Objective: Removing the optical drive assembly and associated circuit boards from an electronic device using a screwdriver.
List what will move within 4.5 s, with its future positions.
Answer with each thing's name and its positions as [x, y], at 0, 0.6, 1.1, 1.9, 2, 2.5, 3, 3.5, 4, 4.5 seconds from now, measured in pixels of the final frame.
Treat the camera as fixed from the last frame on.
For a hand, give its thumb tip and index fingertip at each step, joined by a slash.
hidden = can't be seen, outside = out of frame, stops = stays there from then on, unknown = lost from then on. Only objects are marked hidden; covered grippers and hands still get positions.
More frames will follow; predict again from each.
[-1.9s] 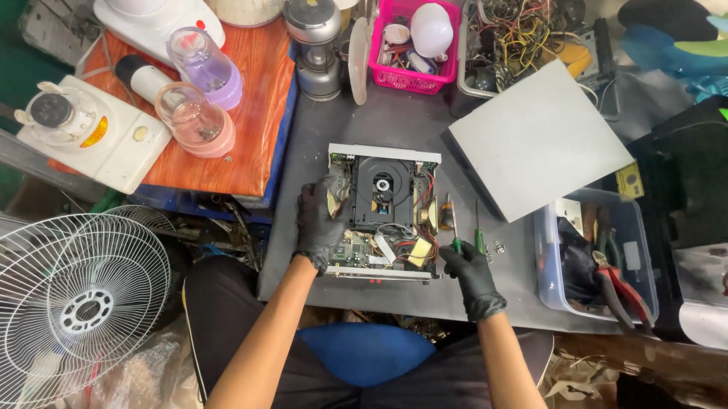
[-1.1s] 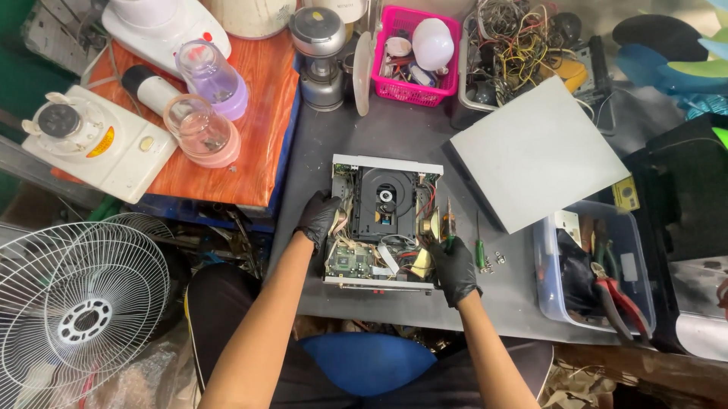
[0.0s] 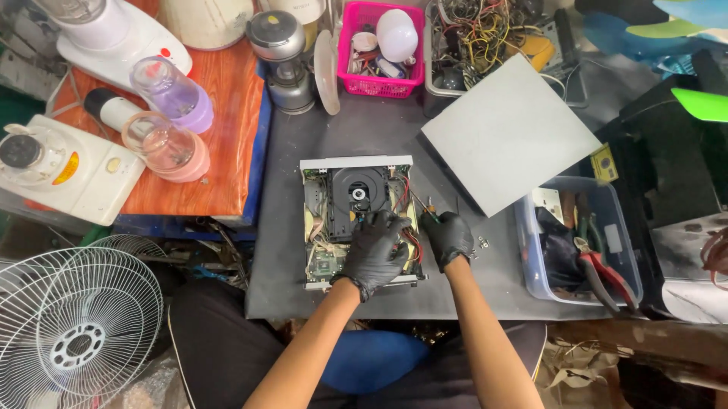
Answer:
opened disc player chassis: [359, 222] [357, 222] [356, 222] [360, 221] [361, 222] [359, 223] [355, 216] [362, 208] stops
long green-handled screwdriver: [430, 214] [464, 221] [471, 221] [411, 221] [410, 223] [408, 221] [402, 190] [396, 169] [391, 165] [409, 155]
orange-and-black-handled screwdriver: [431, 208] [465, 215] [470, 213] [470, 223] stops
left hand: [402, 249]/[404, 228] [440, 266]/[443, 246] [438, 267]/[439, 247] [314, 220]/[303, 216] [324, 218]/[312, 214] [317, 218]/[309, 221] [320, 218]/[295, 221] [343, 234]/[319, 237] [347, 238]/[327, 242] [344, 238]/[327, 234]
right hand: [419, 217]/[434, 224] [456, 223]/[468, 230] [462, 220]/[472, 219] [398, 226]/[415, 227] [396, 227]/[415, 228] [399, 228]/[412, 231] [392, 201]/[406, 197] [393, 177]/[399, 168] [387, 173]/[392, 161] [405, 163]/[407, 148]

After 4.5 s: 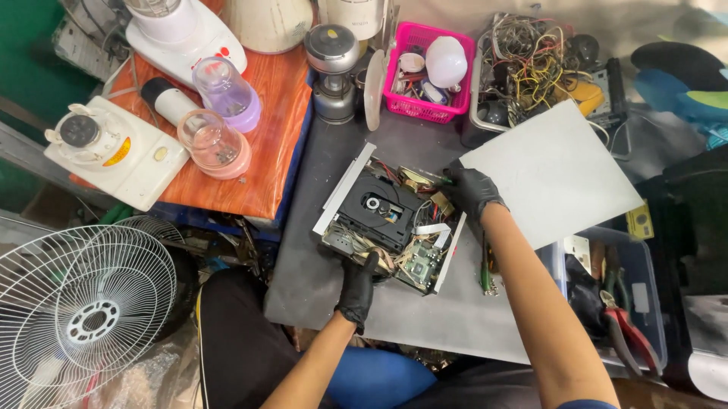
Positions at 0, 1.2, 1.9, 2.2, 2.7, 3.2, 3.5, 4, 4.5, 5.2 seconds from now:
opened disc player chassis: [389, 220] [392, 221] [391, 222] [401, 214] [405, 212] [402, 222] stops
long green-handled screwdriver: [446, 181] [456, 258] [448, 254] [461, 235] [470, 230] [458, 275] [418, 294] [409, 305] stops
left hand: [370, 253]/[352, 246] [362, 253]/[350, 263] [327, 231]/[319, 217] [338, 234]/[332, 220] [350, 242]/[338, 222] [350, 265]/[343, 237] [392, 284]/[397, 248] [381, 279]/[389, 247] stops
right hand: [441, 188]/[444, 173] [434, 252]/[441, 264] [442, 254]/[444, 263] [451, 239]/[458, 242] [456, 231]/[463, 234] [450, 276]/[444, 280] [416, 303]/[409, 300] [403, 311]/[401, 312] [406, 312]/[402, 316] [405, 310]/[394, 314]

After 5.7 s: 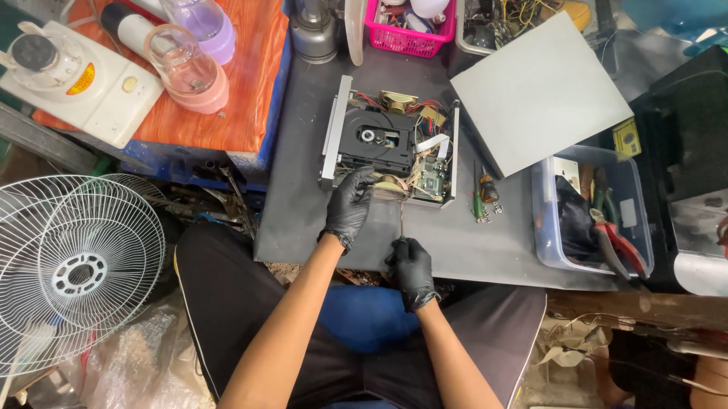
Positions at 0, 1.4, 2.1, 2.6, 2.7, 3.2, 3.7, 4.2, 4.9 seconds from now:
left hand: [373, 187]/[375, 168] [384, 202]/[380, 173] [383, 204]/[380, 176] [384, 205]/[380, 182] [384, 204]/[380, 181] [385, 199]/[382, 175] stops
right hand: [399, 242]/[391, 247] [400, 242]/[395, 251] [396, 240]/[385, 242] [397, 242]/[387, 243] [398, 241]/[388, 242] [409, 233]/[404, 234] [409, 235]/[412, 227] stops

